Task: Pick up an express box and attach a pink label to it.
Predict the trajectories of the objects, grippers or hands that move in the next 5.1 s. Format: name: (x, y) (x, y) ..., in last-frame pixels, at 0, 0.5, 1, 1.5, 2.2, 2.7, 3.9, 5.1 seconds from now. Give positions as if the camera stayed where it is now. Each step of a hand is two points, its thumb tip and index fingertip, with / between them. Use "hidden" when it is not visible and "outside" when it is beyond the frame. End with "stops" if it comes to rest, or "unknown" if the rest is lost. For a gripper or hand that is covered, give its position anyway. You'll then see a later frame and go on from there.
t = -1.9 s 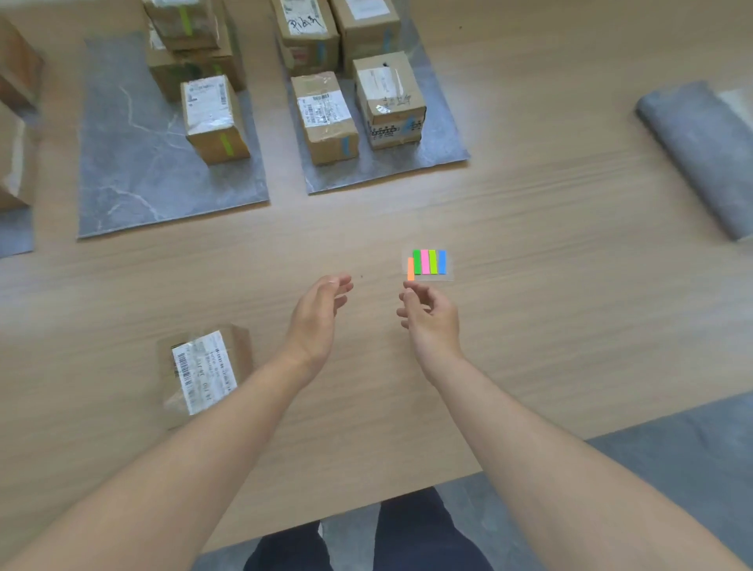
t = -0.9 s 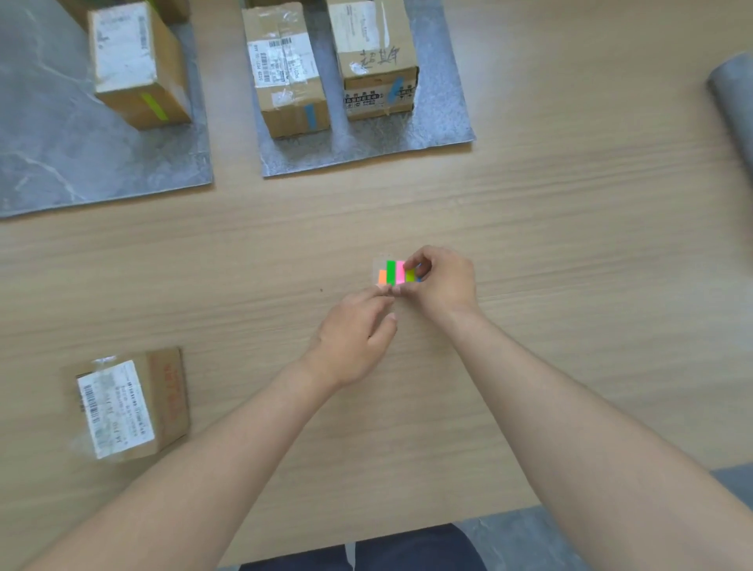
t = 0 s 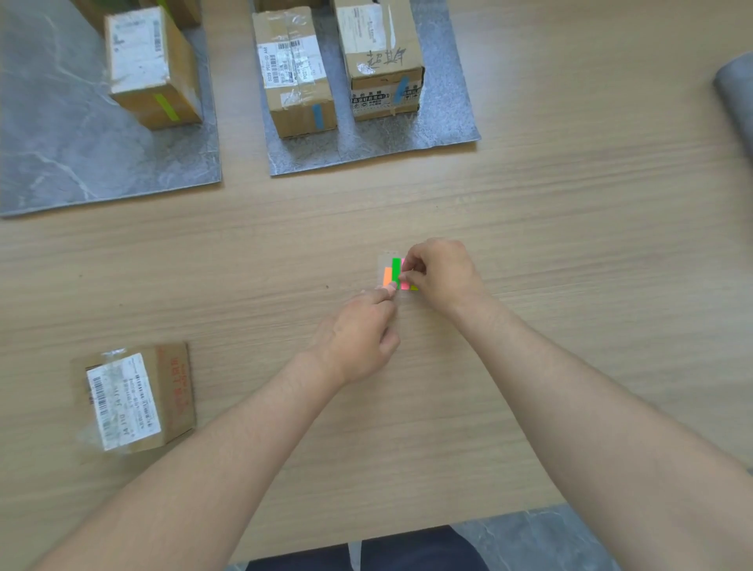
pink sticky label: (405, 277) (404, 272) (403, 263) (241, 352) (108, 499) (145, 465) (142, 469) hidden
left hand: (386, 331)/(386, 319) (402, 331)/(400, 284) (384, 272)/(385, 275) (248, 351)/(237, 355) (111, 492)/(109, 495) (144, 461)/(142, 471) (30, 466)/(73, 452) unknown
right hand: (402, 277)/(405, 272) (412, 271)/(401, 264) (411, 263)/(433, 248) (272, 363)/(263, 351) (172, 467)/(133, 441) (156, 461)/(150, 439) (139, 431)/(158, 425) unknown

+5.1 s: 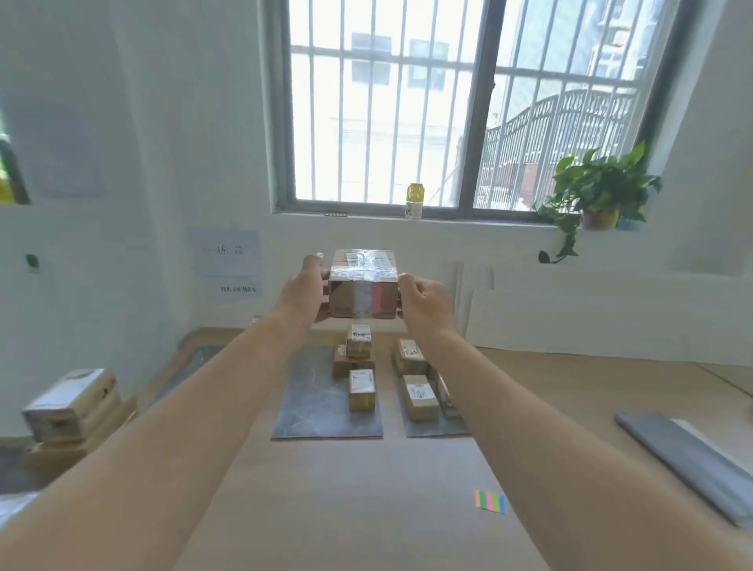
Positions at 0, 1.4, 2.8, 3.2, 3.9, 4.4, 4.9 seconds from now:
small taped cardboard box: (364, 283) (232, 292) (197, 327) (216, 354) (211, 347) (209, 355) (209, 355)
pink sticky label: (376, 299) (246, 302) hidden hidden hidden (219, 363) (219, 363)
left hand: (318, 256)/(346, 277) (181, 269)/(209, 285) (174, 310)/(180, 321) (192, 335)/(203, 348) (187, 327)/(194, 337) (146, 296)/(160, 304) (85, 281)/(113, 289)
right hand: (400, 279)/(404, 309) (270, 286)/(270, 306) (192, 323)/(192, 330) (214, 347)/(217, 358) (211, 330)/(213, 341) (176, 301)/(165, 307) (140, 287)/(126, 291)

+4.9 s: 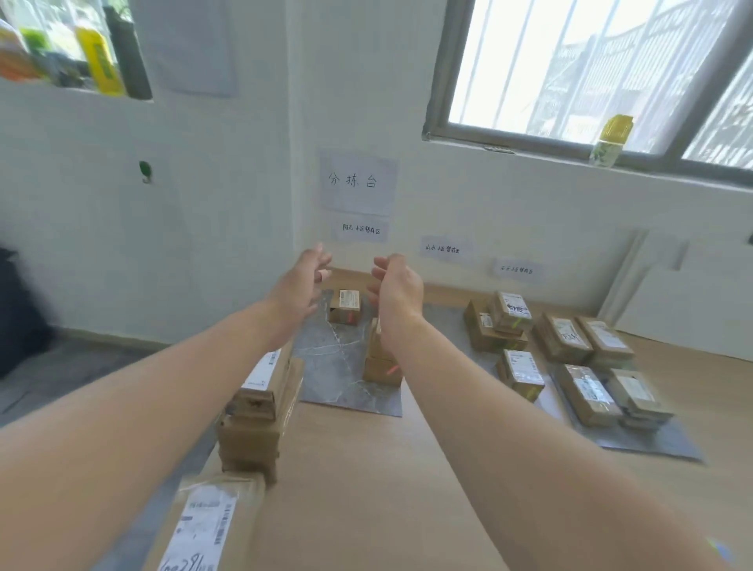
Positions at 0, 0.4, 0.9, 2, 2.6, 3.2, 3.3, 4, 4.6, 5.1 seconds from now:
cardboard box marked 100291: (209, 526) (209, 526) (209, 526) (210, 542) (259, 503) (436, 445) (475, 444) (585, 446) (574, 452) (571, 506)
left hand: (317, 247)/(332, 255) (271, 332)/(295, 331) (136, 441)/(194, 416) (134, 530)/(170, 536) (165, 498)/(211, 498) (389, 440)/(421, 448) (451, 447)/(467, 448) (567, 409)/(581, 431) (557, 415)/(567, 436) (568, 491)/(588, 496)
right hand: (384, 263)/(365, 266) (389, 341)/(359, 350) (303, 424)/(270, 426) (223, 532)/(208, 542) (290, 508)/(268, 525) (555, 479)/(534, 513) (615, 476)/(585, 502) (729, 478)/(669, 467) (681, 468)/(631, 459) (642, 512)/(622, 515)

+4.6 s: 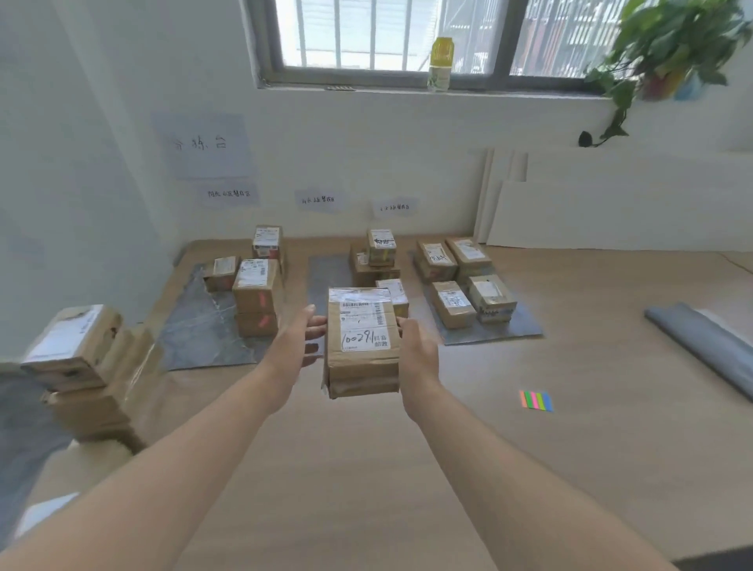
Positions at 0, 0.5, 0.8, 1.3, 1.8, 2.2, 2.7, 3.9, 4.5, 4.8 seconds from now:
cardboard box marked 100291: (362, 340) (390, 387) (391, 423) (390, 437) stops
pink sticky label: hidden hidden hidden hidden hidden hidden (536, 398) (534, 401) (534, 369) (515, 381)
left hand: (311, 308)/(333, 325) (356, 372)/(376, 372) (360, 409)/(374, 409) (362, 420)/(372, 418) (451, 370)/(457, 370) (521, 369)/(518, 372) (527, 382)/(527, 386) (546, 415)/(535, 407) (524, 376)/(526, 380) (519, 379)/(516, 385)
right hand: (401, 324)/(381, 330) (422, 373)/(412, 381) (426, 415)/(417, 419) (426, 424)/(420, 430) (488, 397)/(483, 400) (541, 393)/(535, 390) (541, 405)/(537, 394) (536, 397)/(532, 399) (536, 374)/(538, 372) (521, 389)/(522, 385)

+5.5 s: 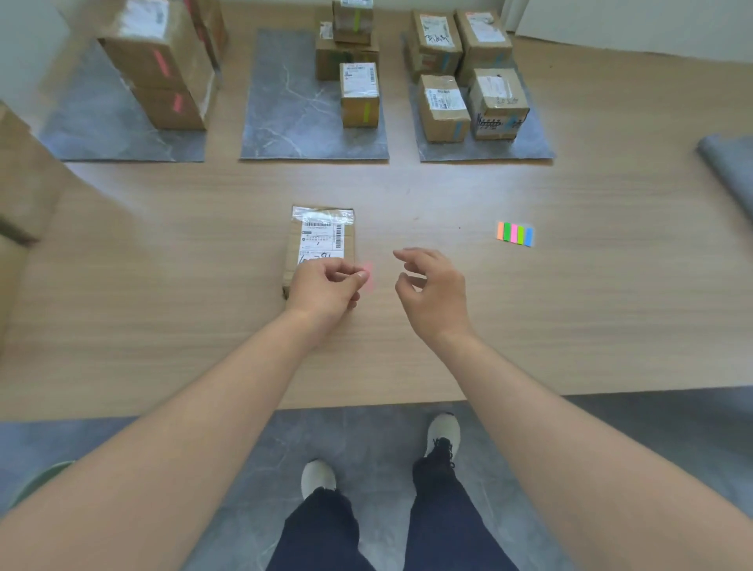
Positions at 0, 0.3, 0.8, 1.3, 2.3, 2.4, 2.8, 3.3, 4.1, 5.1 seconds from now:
cardboard box marked 100291: (320, 245) (320, 245) (320, 251) (321, 252) (321, 245) (318, 234) (273, 134) outside outside outside
pink sticky label: (367, 277) (333, 300) (337, 305) (337, 303) (335, 287) (333, 278) (292, 196) outside outside outside
left hand: (365, 274)/(364, 279) (330, 298)/(334, 300) (331, 303)/(339, 309) (281, 309)/(283, 316) (264, 251)/(291, 248) (254, 239)/(284, 235) (146, 113)/(212, 127) outside outside outside
right hand: (407, 278)/(394, 253) (370, 293)/(351, 260) (339, 294)/(342, 286) (339, 300)/(343, 284) (349, 259)/(331, 260) (346, 247)/(328, 247) (308, 143)/(282, 154) outside outside outside

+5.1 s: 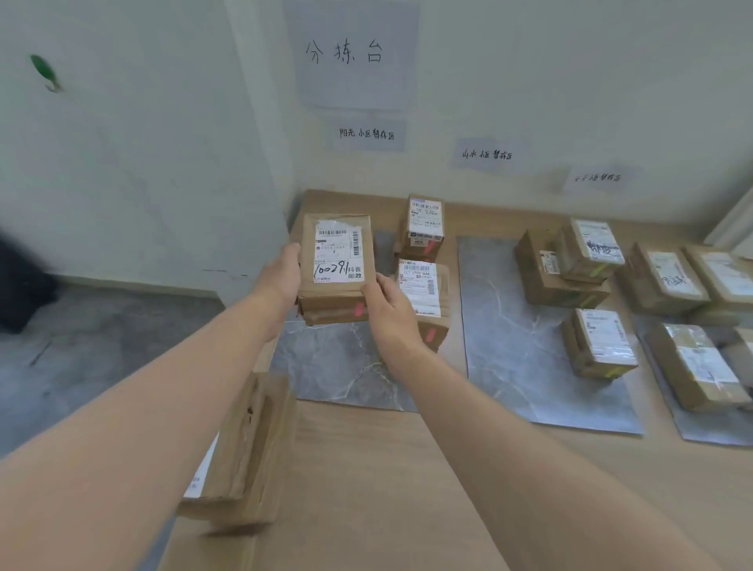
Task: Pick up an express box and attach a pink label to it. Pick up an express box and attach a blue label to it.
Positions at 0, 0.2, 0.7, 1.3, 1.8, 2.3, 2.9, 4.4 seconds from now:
cardboard box marked 100291: (337, 267) (338, 276) (342, 303) (351, 307) (346, 316) stops
pink sticky label: (360, 311) (353, 318) hidden hidden hidden (355, 354) stops
left hand: (296, 248)/(316, 272) (306, 258)/(323, 275) (319, 279)/(335, 297) (326, 281)/(337, 299) (316, 264)/(330, 290) (229, 346)/(281, 336) outside outside
right hand: (366, 285)/(357, 292) (361, 295)/(358, 292) (351, 328)/(352, 313) (354, 322)/(374, 310) (362, 317)/(372, 304) (405, 402)/(378, 369) outside outside

